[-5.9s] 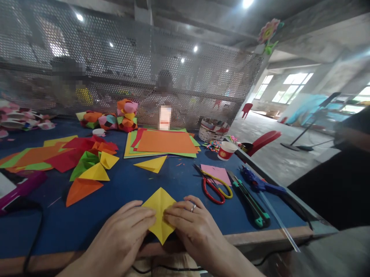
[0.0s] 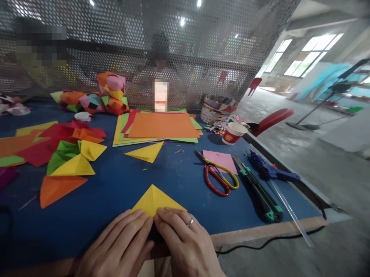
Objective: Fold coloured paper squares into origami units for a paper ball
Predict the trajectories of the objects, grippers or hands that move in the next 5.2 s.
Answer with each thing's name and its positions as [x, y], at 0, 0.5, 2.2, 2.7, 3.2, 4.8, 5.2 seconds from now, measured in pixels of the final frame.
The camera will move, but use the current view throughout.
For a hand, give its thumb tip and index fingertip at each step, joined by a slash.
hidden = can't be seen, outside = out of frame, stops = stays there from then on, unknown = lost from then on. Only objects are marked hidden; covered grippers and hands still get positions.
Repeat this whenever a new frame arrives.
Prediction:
left hand: [144, 239]/[151, 223] [110, 250]/[127, 235] unknown
right hand: [167, 226]/[150, 219] [171, 228]/[151, 219] [141, 242]/[140, 224] [177, 231]/[166, 217] [188, 230]/[177, 215] [139, 245]/[136, 219] [189, 229]/[181, 209]

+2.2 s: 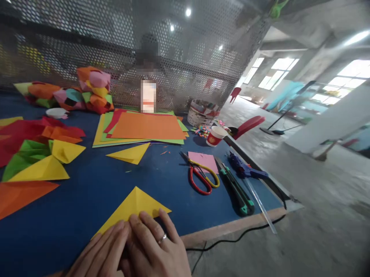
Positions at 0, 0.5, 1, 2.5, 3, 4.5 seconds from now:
yellow paper square: [135, 208] [138, 205] [136, 208] [137, 205] [136, 210] [111, 241]
right hand: [121, 248]/[121, 229] [159, 233]/[149, 219] [171, 231]/[161, 216] [118, 252]/[116, 225] [172, 230]/[165, 210] [131, 219]/[114, 221]

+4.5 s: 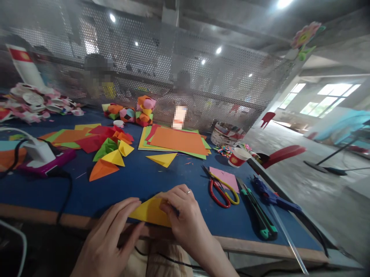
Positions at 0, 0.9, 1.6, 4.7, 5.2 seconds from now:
yellow paper square: [151, 212] [156, 206] [166, 211] [165, 203] [166, 201]
left hand: [138, 220]/[140, 204] [147, 224]/[145, 204] [145, 225]/[160, 214] unknown
right hand: [164, 204]/[154, 199] [180, 214]/[171, 222] [190, 226]/[181, 234] [178, 193]/[181, 204] [178, 192]/[184, 191]

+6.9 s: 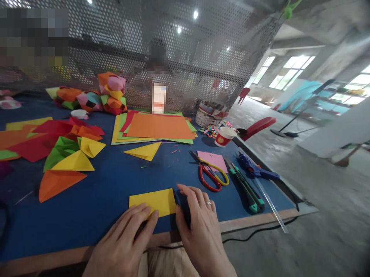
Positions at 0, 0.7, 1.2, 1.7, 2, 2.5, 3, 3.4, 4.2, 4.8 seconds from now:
left hand: [133, 239]/[157, 215] [116, 248]/[146, 222] [107, 248]/[152, 222] [116, 235]/[155, 222] [102, 240]/[146, 225] [77, 246]/[128, 228] [134, 252]/[148, 223] [135, 257]/[146, 223] [132, 248]/[147, 221] [133, 244]/[142, 215]
right hand: [185, 205]/[177, 189] [177, 221]/[157, 213] [174, 223]/[156, 213] [173, 222]/[156, 213] [173, 222]/[156, 213] [174, 224]/[155, 215] [171, 218]/[156, 216] [159, 210]/[162, 203] [185, 208]/[179, 201] [169, 212]/[169, 207]

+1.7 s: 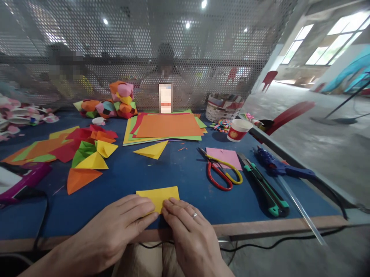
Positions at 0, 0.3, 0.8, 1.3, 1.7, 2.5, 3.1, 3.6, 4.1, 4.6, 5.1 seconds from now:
yellow paper square: [158, 199] [157, 200] [156, 201] [155, 200] [156, 199] [158, 199] [156, 200] [157, 221] [156, 208] [153, 211] [150, 205]
left hand: [124, 227]/[159, 217] [113, 229]/[150, 220] [94, 232]/[134, 222] [137, 243]/[151, 218] [139, 248]/[150, 218] [138, 240]/[150, 216] [138, 236]/[146, 210] [140, 228]/[156, 213] [130, 233]/[146, 234] [125, 231]/[140, 231] [129, 207]/[130, 206]
right hand: [176, 219]/[159, 209] [176, 219]/[159, 209] [177, 221]/[158, 211] [173, 214]/[158, 212] [164, 207]/[166, 199] [190, 206]/[183, 199] [172, 208]/[171, 204] [174, 222]/[161, 222] [181, 215]/[167, 210] [181, 221]/[167, 228] [170, 197]/[171, 209]

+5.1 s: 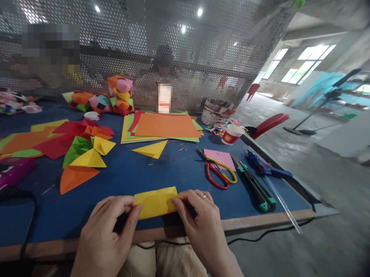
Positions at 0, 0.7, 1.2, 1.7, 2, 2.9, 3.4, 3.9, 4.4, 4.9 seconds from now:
left hand: [137, 206]/[136, 205] [137, 201]/[141, 196] unknown
right hand: [176, 195]/[176, 207] [169, 186]/[174, 200] [170, 189]/[175, 200] [171, 190]/[175, 201] [172, 190]/[175, 189] [166, 206]/[169, 195] [181, 205]/[176, 198] [188, 204]/[175, 198] [177, 226]/[153, 211] [181, 227]/[154, 211]

